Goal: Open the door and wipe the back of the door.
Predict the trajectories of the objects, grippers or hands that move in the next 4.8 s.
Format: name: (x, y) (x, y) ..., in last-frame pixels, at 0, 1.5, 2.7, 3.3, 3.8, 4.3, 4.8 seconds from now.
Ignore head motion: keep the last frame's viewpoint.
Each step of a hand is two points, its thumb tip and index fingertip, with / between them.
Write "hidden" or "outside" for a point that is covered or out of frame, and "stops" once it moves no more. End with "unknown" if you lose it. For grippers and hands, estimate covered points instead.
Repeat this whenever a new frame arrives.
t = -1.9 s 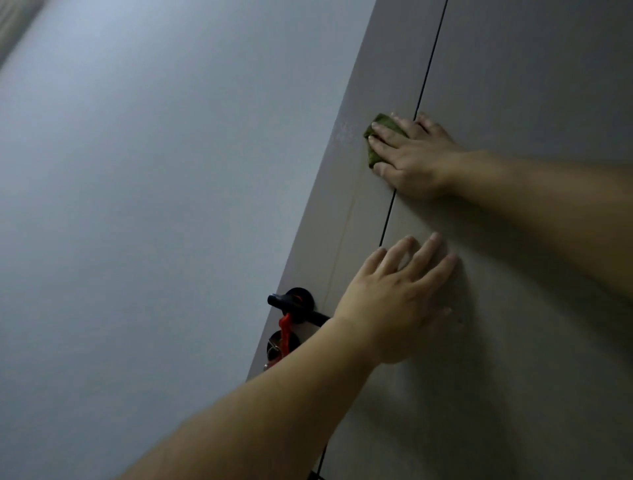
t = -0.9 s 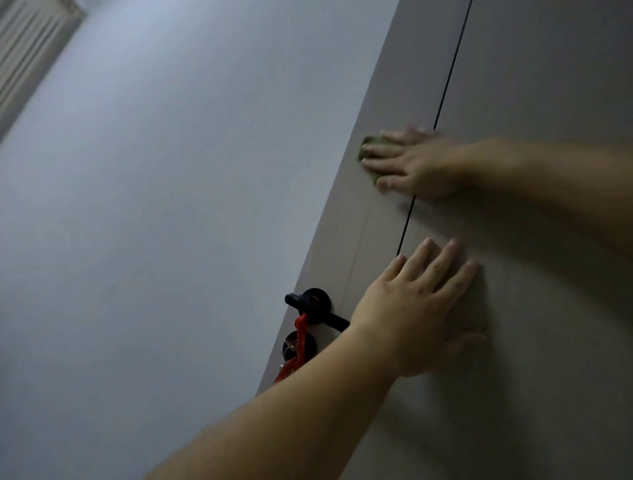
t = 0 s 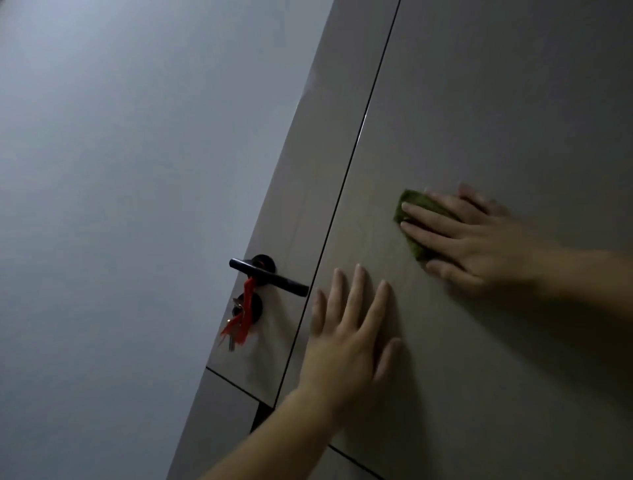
green and orange cleaning cloth: (422, 220) (301, 235) (451, 221) (565, 323) outside outside outside
left hand: (399, 335)/(383, 278) (370, 391)/(354, 334) (396, 375)/(373, 317) (462, 396)/(447, 331) (559, 437)/(539, 362) (565, 443)/(539, 367) outside
right hand: (417, 252)/(405, 224) (302, 254)/(283, 234) (448, 257)/(426, 221) (558, 378)/(530, 313) outside/(600, 437) outside outside

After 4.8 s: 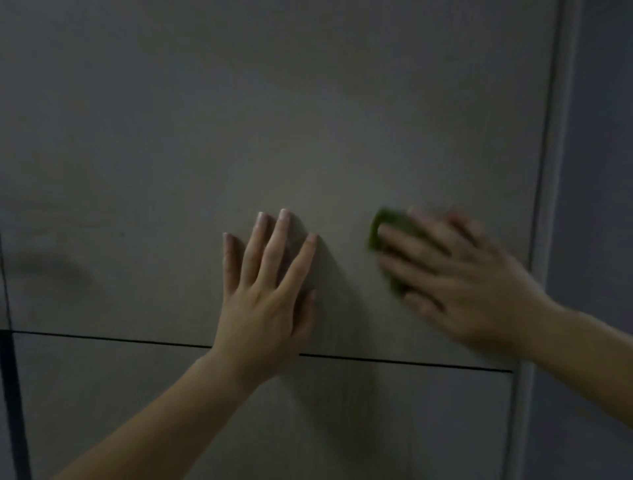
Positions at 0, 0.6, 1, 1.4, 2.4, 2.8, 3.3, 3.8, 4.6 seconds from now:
green and orange cleaning cloth: (407, 247) (375, 116) (206, 138) outside (284, 95) (229, 274) (124, 256) (66, 245) (6, 313)
left hand: (309, 289)/(306, 237) (227, 227)/(203, 180) (190, 230)/(175, 180) (139, 241)/(110, 196) (188, 285)/(164, 238) (153, 300)/(134, 254) (98, 316)/(66, 272) (60, 337)/(23, 304) (40, 369)/(3, 340)
right hand: (406, 286)/(381, 240) (351, 163)/(356, 111) (203, 185)/(191, 141) (150, 29)/outside (272, 149)/(262, 96) (232, 315)/(209, 277) (135, 290)/(117, 256) (76, 287)/(62, 247) (12, 345)/outside

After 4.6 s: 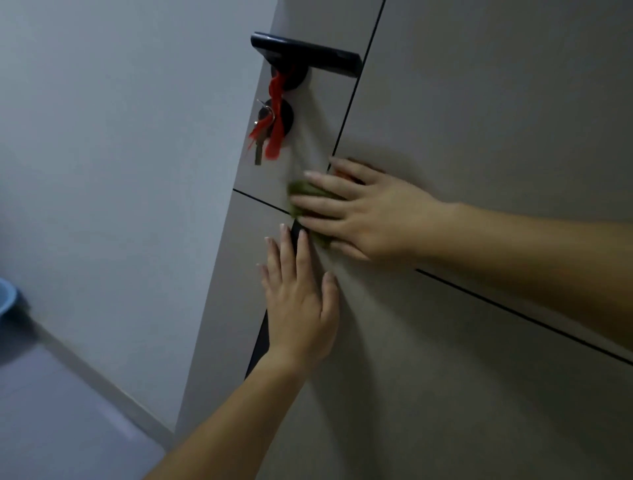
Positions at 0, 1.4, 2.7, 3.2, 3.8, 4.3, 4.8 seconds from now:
green and orange cleaning cloth: (321, 205) (468, 259) outside outside outside outside (557, 391)
left hand: (328, 272)/(300, 229) (435, 318)/(404, 259) (585, 386)/(534, 307) outside outside (607, 453)/(562, 373) (458, 402)/(425, 343)
right hand: (328, 239)/(303, 210) (465, 306)/(446, 249) outside outside outside outside (572, 464)/(531, 385)

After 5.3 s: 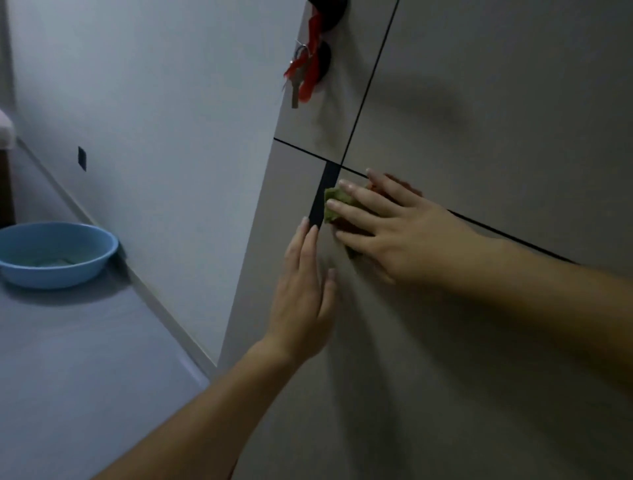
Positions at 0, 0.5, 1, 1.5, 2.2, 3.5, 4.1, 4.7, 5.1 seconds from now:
green and orange cleaning cloth: (354, 210) (332, 185) (320, 188) (321, 226) (368, 326) (270, 324) (258, 358) (227, 396) (209, 419)
left hand: (334, 268)/(315, 225) (342, 208)/(322, 168) (320, 212)/(304, 174) (327, 250)/(308, 216) (386, 357)/(362, 313) (284, 345)/(262, 316) (264, 377)/(246, 351) (238, 406)/(219, 395) (217, 424)/(207, 423)
right hand: (359, 255)/(332, 224) (421, 288)/(410, 244) (427, 321)/(418, 260) (422, 344)/(415, 285) (411, 354)/(408, 292) (332, 371)/(331, 322) (281, 412)/(284, 368) (264, 431)/(268, 389) (246, 431)/(251, 394)

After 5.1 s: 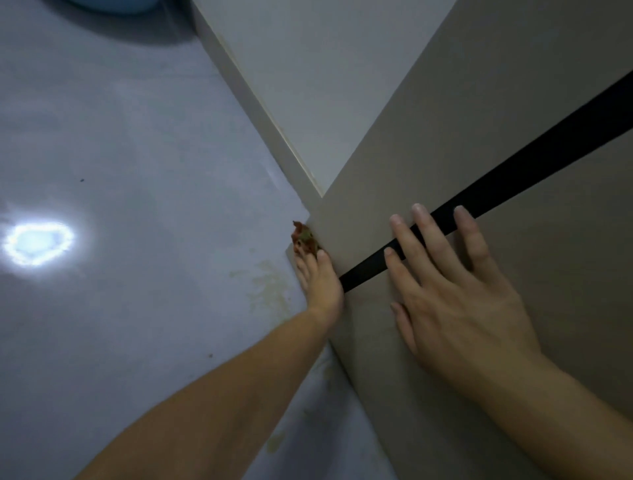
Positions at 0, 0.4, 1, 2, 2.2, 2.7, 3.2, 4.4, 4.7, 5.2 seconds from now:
green and orange cleaning cloth: (305, 240) (299, 248) (327, 288) (514, 202) outside outside hidden outside outside (544, 320)
left hand: (317, 251)/(300, 243) (308, 260)/(297, 253) (341, 298)/(318, 285) (539, 244)/(502, 175) outside unknown
right hand: (397, 291)/(404, 235) (401, 294)/(408, 242) (446, 352)/(451, 296) outside outside unknown

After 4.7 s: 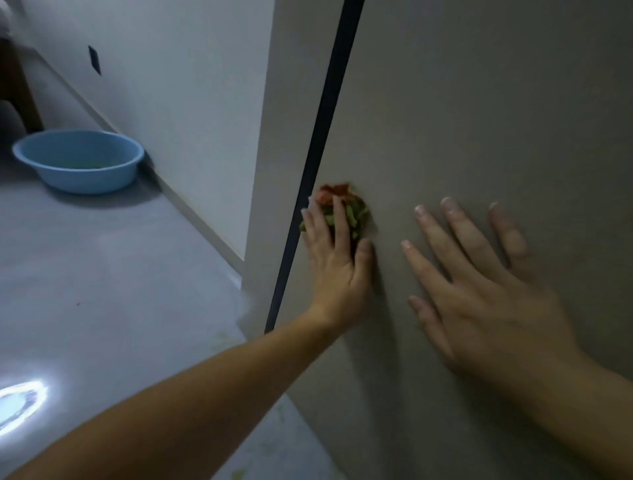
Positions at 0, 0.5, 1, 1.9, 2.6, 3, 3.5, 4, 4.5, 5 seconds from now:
green and orange cleaning cloth: (337, 211) (325, 293) (283, 347) (314, 396) (380, 296) (489, 194) outside outside (482, 160) (434, 228)
left hand: (366, 237)/(334, 195) (353, 311)/(321, 278) (303, 348)/(276, 337) (323, 397)/(306, 382) (401, 331)/(378, 279) (502, 250)/(504, 168) outside outside (513, 208)/(478, 134) (462, 272)/(435, 211)
right hand: (417, 292)/(421, 236) (365, 339)/(363, 291) (342, 349)/(343, 312) (351, 370)/(350, 336) (447, 335)/(450, 279) (569, 303)/(582, 225) outside outside (561, 351)/(573, 277) (517, 367)/(525, 300)

